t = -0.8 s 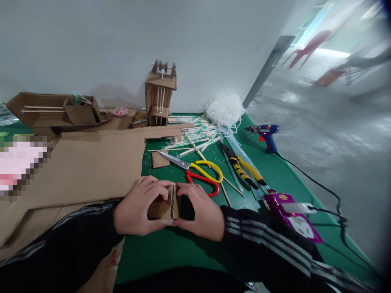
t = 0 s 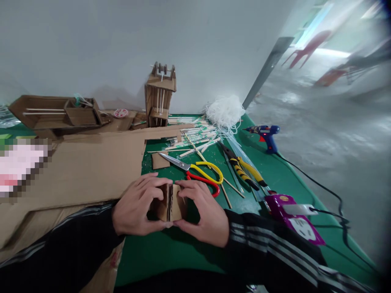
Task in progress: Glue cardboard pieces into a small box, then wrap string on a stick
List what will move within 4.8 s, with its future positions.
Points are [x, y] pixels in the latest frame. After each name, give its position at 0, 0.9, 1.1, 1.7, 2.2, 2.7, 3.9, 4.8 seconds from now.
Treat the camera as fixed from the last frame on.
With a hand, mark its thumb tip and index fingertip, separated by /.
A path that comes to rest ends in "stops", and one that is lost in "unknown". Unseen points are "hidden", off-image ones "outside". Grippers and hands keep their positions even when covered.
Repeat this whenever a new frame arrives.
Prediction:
small cardboard box: [169, 203] [168, 206] [168, 205] [166, 207] [164, 209] [166, 207] [168, 188] [167, 188]
left hand: [170, 220]/[163, 201] [171, 223]/[165, 204] [165, 217]/[160, 206] [160, 215]/[165, 180] [170, 226]/[166, 184] [173, 231]/[168, 181] [157, 200]/[164, 201] [160, 203]/[168, 201]
right hand: [175, 219]/[178, 198] [174, 222]/[172, 197] [171, 225]/[173, 196] [170, 227]/[172, 195] [170, 230]/[171, 196] [178, 219]/[172, 187] [188, 197]/[172, 190] [180, 196]/[171, 195]

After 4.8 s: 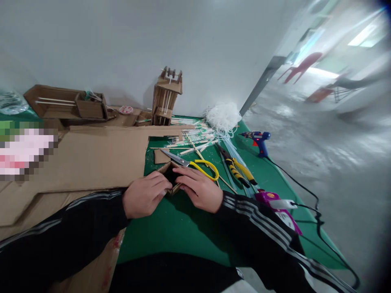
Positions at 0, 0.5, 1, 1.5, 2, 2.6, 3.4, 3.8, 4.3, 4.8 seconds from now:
blue hot glue gun: [258, 138] [258, 138] [258, 138] [258, 138] [258, 138] [258, 138] [258, 138] [258, 138] [260, 134] [240, 243]
left hand: [164, 190]/[171, 190] [166, 189]/[170, 189] [166, 189]/[171, 189] [166, 190]/[172, 189] [165, 189]/[177, 184] [165, 189]/[181, 184] stops
right hand: [182, 185]/[174, 184] [183, 184]/[174, 183] [183, 184]/[173, 182] [183, 184]/[173, 182] [183, 184]/[173, 181] [184, 183]/[174, 182] [216, 171]/[210, 164] [270, 143]/[279, 145] [253, 138]/[254, 141] [236, 242]/[231, 230]

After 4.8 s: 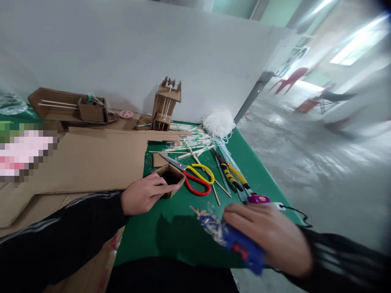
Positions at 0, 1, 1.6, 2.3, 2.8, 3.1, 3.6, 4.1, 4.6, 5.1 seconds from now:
blue hot glue gun: [232, 238] [187, 222] [188, 222] [189, 223] [189, 224] [189, 224] stops
right hand: [229, 238]/[224, 228] [194, 221]/[191, 211] [192, 221]/[192, 211] [192, 223]/[193, 212] [191, 222]/[194, 213] [191, 222]/[195, 214] [194, 220]/[196, 214] [194, 218]/[197, 215] [195, 219]/[197, 215] [199, 219]/[197, 212]

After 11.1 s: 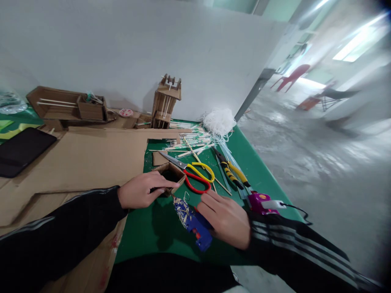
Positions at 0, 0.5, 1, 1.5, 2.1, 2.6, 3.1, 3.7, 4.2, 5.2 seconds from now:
blue hot glue gun: [195, 223] [195, 224] [196, 224] [195, 225] [190, 224] [190, 222] [192, 222] [195, 223] [193, 223] [199, 233]
right hand: [199, 214]/[200, 214] [200, 214]/[201, 214] [202, 213]/[202, 214] [197, 219]/[200, 215] [193, 218]/[195, 213] [194, 217]/[195, 212] [196, 217]/[197, 212] [198, 216]/[200, 213] [196, 216]/[199, 213] [198, 229]/[203, 224]

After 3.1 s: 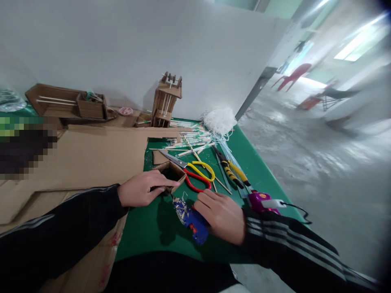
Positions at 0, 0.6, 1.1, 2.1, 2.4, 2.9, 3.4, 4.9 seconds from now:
blue hot glue gun: [192, 221] [195, 221] [193, 221] [199, 231] [193, 220] [197, 216] [195, 217] [263, 142]
right hand: [196, 215]/[197, 211] [198, 214]/[200, 211] [196, 214]/[199, 211] [198, 227]/[203, 223] [194, 217]/[197, 212] [199, 212]/[200, 209] [197, 213]/[199, 209] [255, 140]/[256, 145]

